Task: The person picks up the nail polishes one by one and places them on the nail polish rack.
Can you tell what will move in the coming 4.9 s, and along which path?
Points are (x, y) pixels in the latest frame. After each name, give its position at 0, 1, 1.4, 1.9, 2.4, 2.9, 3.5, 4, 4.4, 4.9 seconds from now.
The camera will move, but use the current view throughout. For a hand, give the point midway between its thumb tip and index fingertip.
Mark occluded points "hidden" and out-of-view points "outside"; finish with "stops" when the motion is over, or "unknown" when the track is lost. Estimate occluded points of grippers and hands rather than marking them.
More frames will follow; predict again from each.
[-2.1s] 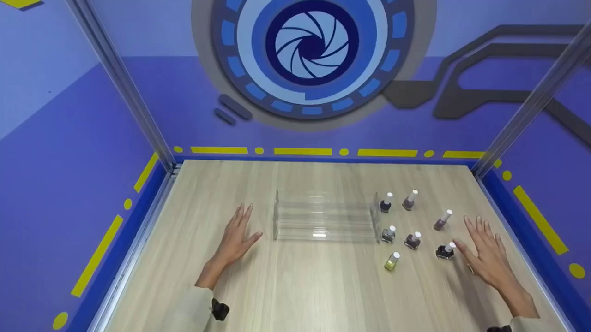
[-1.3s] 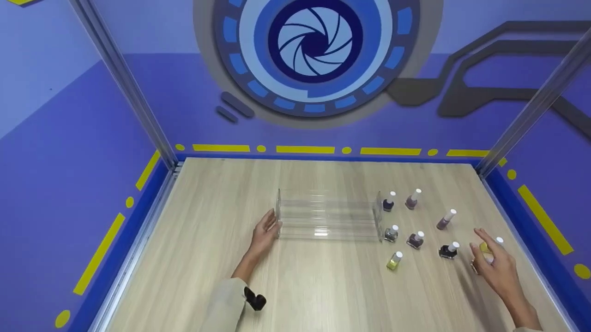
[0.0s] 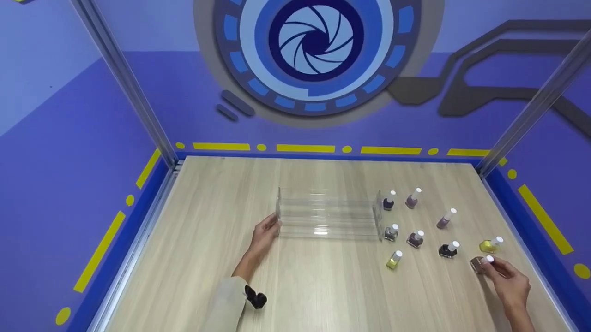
brown nail polish bottle: (480, 263) (481, 243) (458, 229) (425, 218) (399, 209) (372, 201) (345, 199) (314, 193) (304, 194) (302, 194)
right hand: (486, 261) (487, 243) (465, 230) (430, 218) (403, 208) (377, 201) (349, 198) (320, 192) (308, 192) (305, 194)

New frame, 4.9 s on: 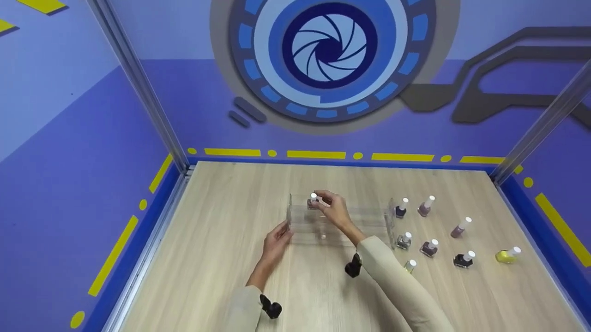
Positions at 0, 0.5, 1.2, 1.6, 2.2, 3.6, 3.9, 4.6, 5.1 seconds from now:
right hand: (317, 200) (336, 195) (394, 208) (428, 226) (419, 254) (412, 268) (412, 268) (413, 264) (407, 260)

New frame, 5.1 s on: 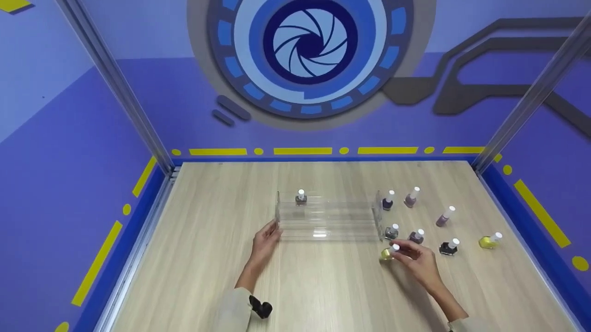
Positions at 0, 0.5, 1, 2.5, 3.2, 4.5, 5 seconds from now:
yellow nail polish bottle: (389, 253) (382, 250) (374, 247) (337, 227) (320, 218) (304, 212) (304, 215)
right hand: (394, 251) (387, 250) (379, 246) (341, 228) (324, 216) (308, 211) (308, 214)

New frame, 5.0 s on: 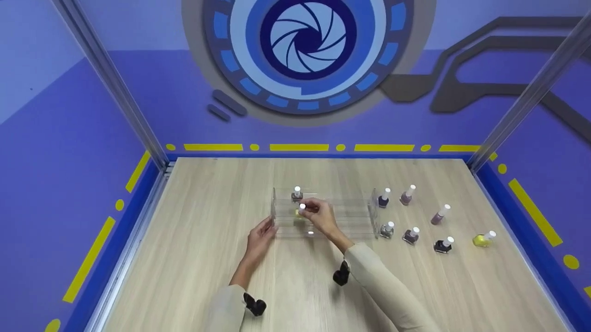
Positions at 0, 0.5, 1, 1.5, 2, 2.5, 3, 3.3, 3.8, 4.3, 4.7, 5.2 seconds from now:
yellow nail polish bottle: (483, 239) (483, 239) (483, 239) (483, 239) (483, 239) (483, 239) (484, 239) (484, 239) (483, 239) (478, 244) (474, 246) (473, 249)
right hand: (304, 211) (300, 210) (318, 206) (372, 211) (454, 203) (495, 216) (494, 233) (493, 234) (487, 238) (484, 242) (480, 245) (479, 249)

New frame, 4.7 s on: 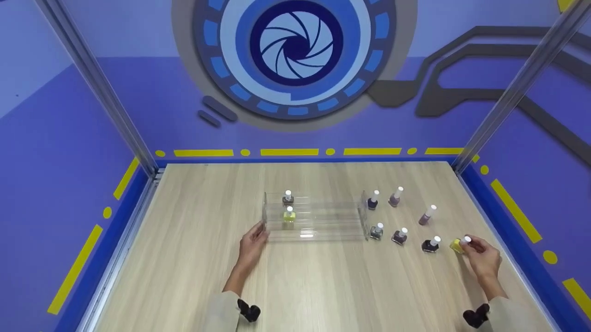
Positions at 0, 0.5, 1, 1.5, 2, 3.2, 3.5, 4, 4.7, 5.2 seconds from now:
yellow nail polish bottle: (460, 244) (459, 247) (454, 237) (443, 226) (413, 221) (355, 225) (345, 224) (331, 224) (303, 228) (291, 229)
right hand: (466, 243) (465, 247) (461, 236) (448, 227) (418, 223) (360, 226) (349, 225) (334, 224) (307, 227) (295, 228)

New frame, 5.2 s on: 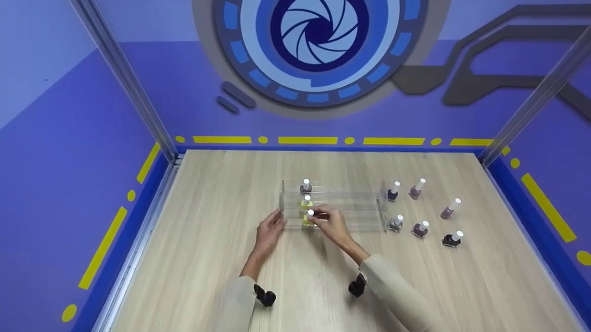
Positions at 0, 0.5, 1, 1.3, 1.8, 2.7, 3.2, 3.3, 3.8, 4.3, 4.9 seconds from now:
right hand: (312, 217) (307, 220) (306, 220) (313, 220) (349, 224) (463, 225) (459, 237) (459, 237) (458, 238) (460, 240) (458, 232)

